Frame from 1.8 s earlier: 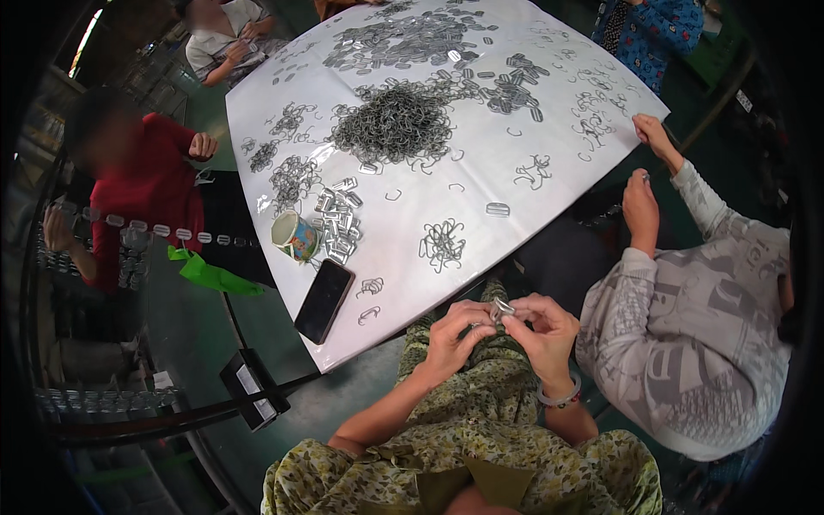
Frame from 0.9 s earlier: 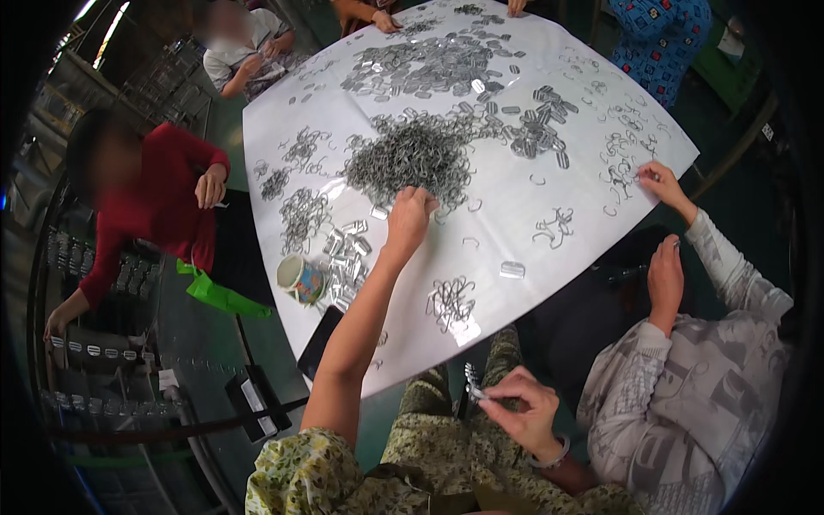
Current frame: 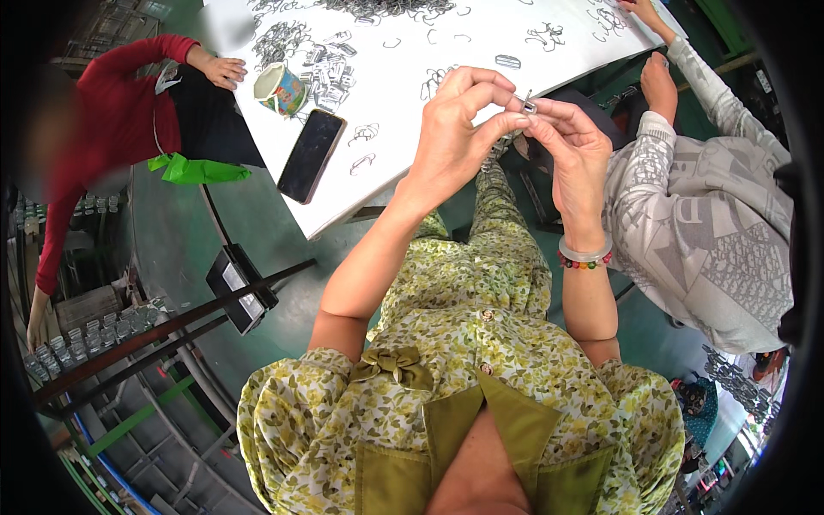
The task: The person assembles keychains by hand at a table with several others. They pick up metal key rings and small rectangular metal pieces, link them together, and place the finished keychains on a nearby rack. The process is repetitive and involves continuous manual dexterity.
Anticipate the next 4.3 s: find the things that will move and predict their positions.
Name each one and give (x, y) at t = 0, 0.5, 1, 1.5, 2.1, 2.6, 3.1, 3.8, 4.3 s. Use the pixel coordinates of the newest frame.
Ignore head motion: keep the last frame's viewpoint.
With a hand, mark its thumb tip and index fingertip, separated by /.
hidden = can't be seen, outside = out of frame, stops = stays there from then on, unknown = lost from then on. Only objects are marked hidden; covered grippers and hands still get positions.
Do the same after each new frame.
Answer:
chain of linked metal buckles and hooks: (507, 136) (506, 136) (486, 172) (486, 155) (500, 151) (500, 126) (507, 127) (520, 135) (487, 173)
slotted rectangular metal buckle: hidden hidden (351, 54) (477, 104) (504, 131) (520, 117) (522, 104) hidden hidden
curved wire hook: (527, 99) (507, 131) (489, 168) (488, 150) hidden hidden hidden hidden hidden
curved wire hook: (391, 44) (391, 44) (391, 44) (391, 44) (391, 44) (385, 52) (502, 105) (515, 128) hidden
left hand: (519, 119)/(510, 109) (497, 155)/(492, 147) (483, 190)/(475, 173) (482, 171)/(475, 159) (495, 169)/(489, 151) (379, 59)/(382, 56) (488, 83)/(488, 80) (515, 155)/(510, 142) (483, 193)/(472, 177)
right hand: (527, 121)/(529, 103) (516, 67)/(508, 61) (357, 62)/(355, 50) (483, 106)/(481, 90) (515, 140)/(520, 121) (529, 130)/(536, 113) (532, 111)/(534, 92) (543, 101)/(535, 91) (351, 87)/(354, 70)

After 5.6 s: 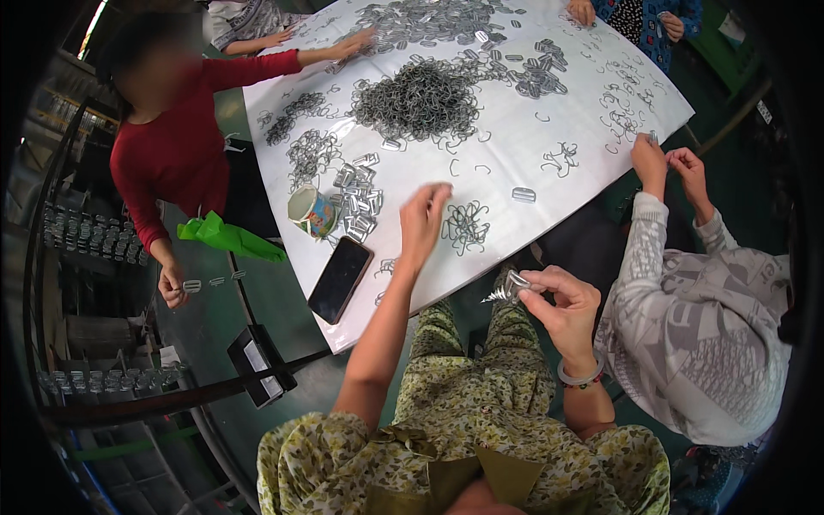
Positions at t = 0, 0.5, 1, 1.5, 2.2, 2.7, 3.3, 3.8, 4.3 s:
chain of linked metal buckles and hooks: (507, 288) (504, 281) (503, 289) (503, 304) (587, 266) (550, 305) (568, 322) (580, 323) (606, 378)
slotted rectangular metal buckle: (518, 281) (511, 269) (523, 251) hidden hidden hidden hidden hidden hidden
curved wire hook: (453, 167) (448, 177) (520, 249) (527, 247) hidden hidden hidden (688, 269) (687, 341)
left hand: (450, 197)/(446, 187) (436, 180)/(437, 175) (511, 264)/(509, 253) (527, 266)/(522, 252) (593, 303)/(600, 266) (490, 254)/(488, 229) (464, 285)/(458, 253) (462, 285)/(457, 254) (455, 291)/(457, 262)
right hand: (522, 292)/(522, 273) (517, 281)/(519, 261) (528, 262)/(531, 244) (534, 266)/(538, 245) (588, 264)/(595, 248) (618, 267)/(629, 253) (656, 290)/(666, 269) (673, 301)/(683, 280) (651, 353)/(679, 347)

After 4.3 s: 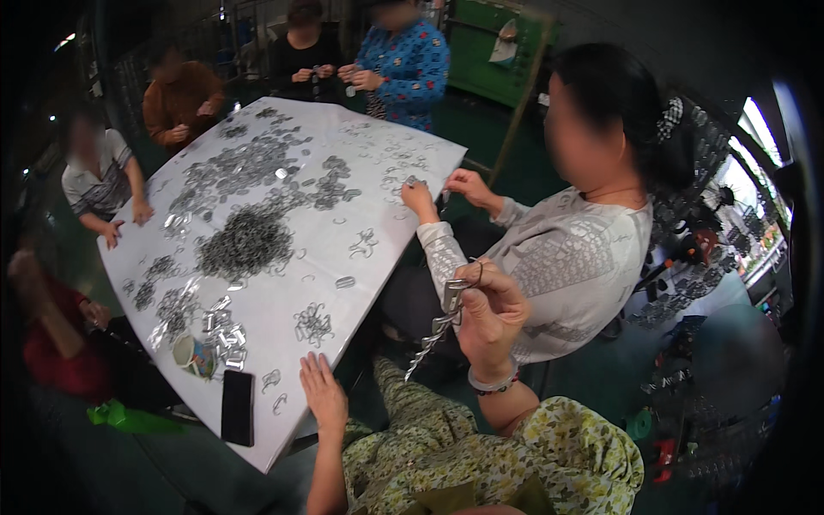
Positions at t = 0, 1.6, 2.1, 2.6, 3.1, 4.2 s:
chain of linked metal buckles and hooks: (438, 328) (445, 329) (438, 321) (423, 339) (461, 341) (703, 362)
curved wire hook: (474, 270) (473, 270) (478, 262) (495, 234) (568, 232) hidden
left hand: (334, 380)/(322, 355) (337, 385)/(341, 364) (339, 383)/(342, 373) (350, 375)/(344, 371) (347, 376)/(341, 374) (321, 388)/(318, 374)
right hand: (457, 295)/(469, 276) (461, 290)/(471, 277) (463, 286)/(470, 272) (493, 254)/(483, 243) (567, 262)/(555, 241) (779, 298)/(781, 297)

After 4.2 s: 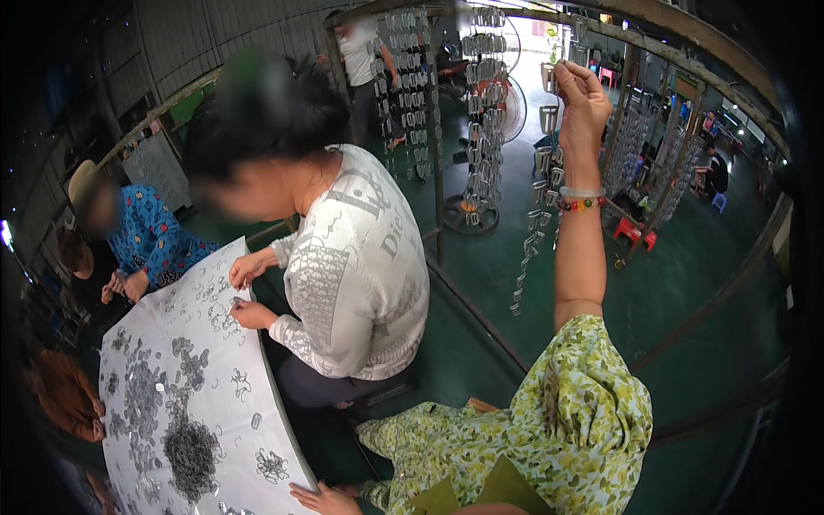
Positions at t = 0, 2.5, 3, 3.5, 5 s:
left hand: (333, 485)/(320, 479) outside outside (224, 486)/(217, 492) (223, 499)/(223, 498)
right hand: (561, 67)/(564, 63) (307, 319)/(244, 318) unknown

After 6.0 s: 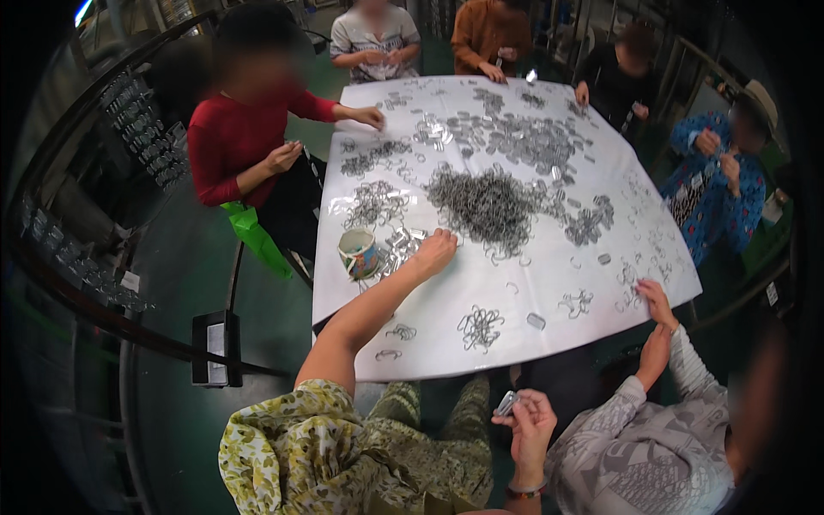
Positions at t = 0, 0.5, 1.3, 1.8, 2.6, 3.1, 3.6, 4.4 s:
slotted rectangular metal buckle: (506, 404) (497, 390) (493, 412) (483, 420) (489, 423) (487, 433) (516, 419) (465, 393)
curved wire hook: (455, 237) (499, 382) (499, 406) (485, 420) hidden hidden hidden hidden
left hand: (443, 247)/(445, 242) (489, 384)/(490, 376) (490, 410)/(503, 401) (478, 413)/(491, 412) (441, 240)/(437, 235) (474, 318)/(474, 311) (507, 430)/(515, 414) (460, 397)/(463, 390)
right hand: (516, 402)/(518, 392) (503, 394)/(508, 384) (495, 416)/(500, 405) (477, 427)/(486, 416) (484, 429)/(491, 423) (485, 437)/(493, 431) (510, 424)/(555, 400) (464, 299)/(466, 279)

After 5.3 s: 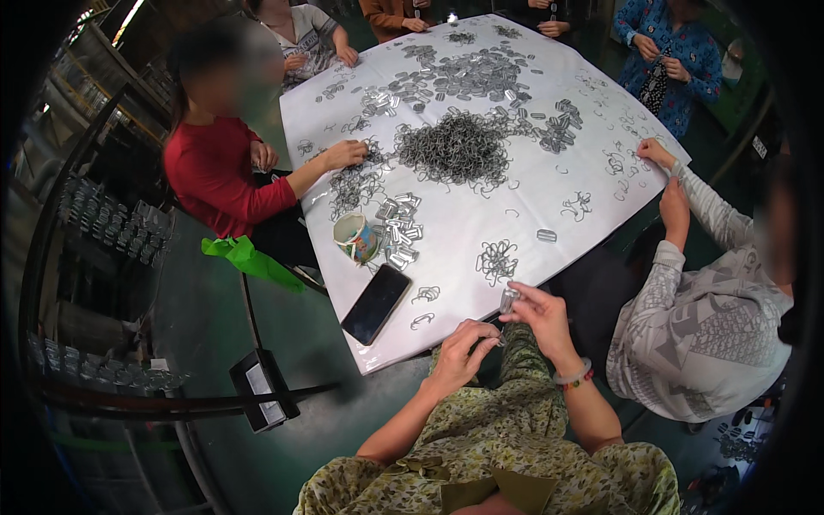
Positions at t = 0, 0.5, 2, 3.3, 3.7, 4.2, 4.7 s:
slotted rectangular metal buckle: (498, 341) (524, 333) (565, 334) (532, 333) (547, 322) (539, 348) (534, 341)
slotted rectangular metal buckle: (509, 300) (529, 313) (577, 323) (543, 327) (555, 316) (550, 340) (541, 332)
curved wire hook: hidden hidden hidden hidden (406, 172) (421, 178) (540, 324)
left hand: (496, 338)/(494, 332) (522, 337)/(521, 330) (426, 220)/(418, 222) (415, 199)/(413, 199) (418, 187)/(414, 184) (419, 193)/(422, 190) (530, 336)/(531, 330)
right hand: (513, 300)/(508, 283) (538, 320)/(540, 304) (576, 336)/(589, 324) (543, 337)/(552, 325) (555, 327)/(564, 316) (552, 350)/(561, 340) (541, 342)/(545, 330)

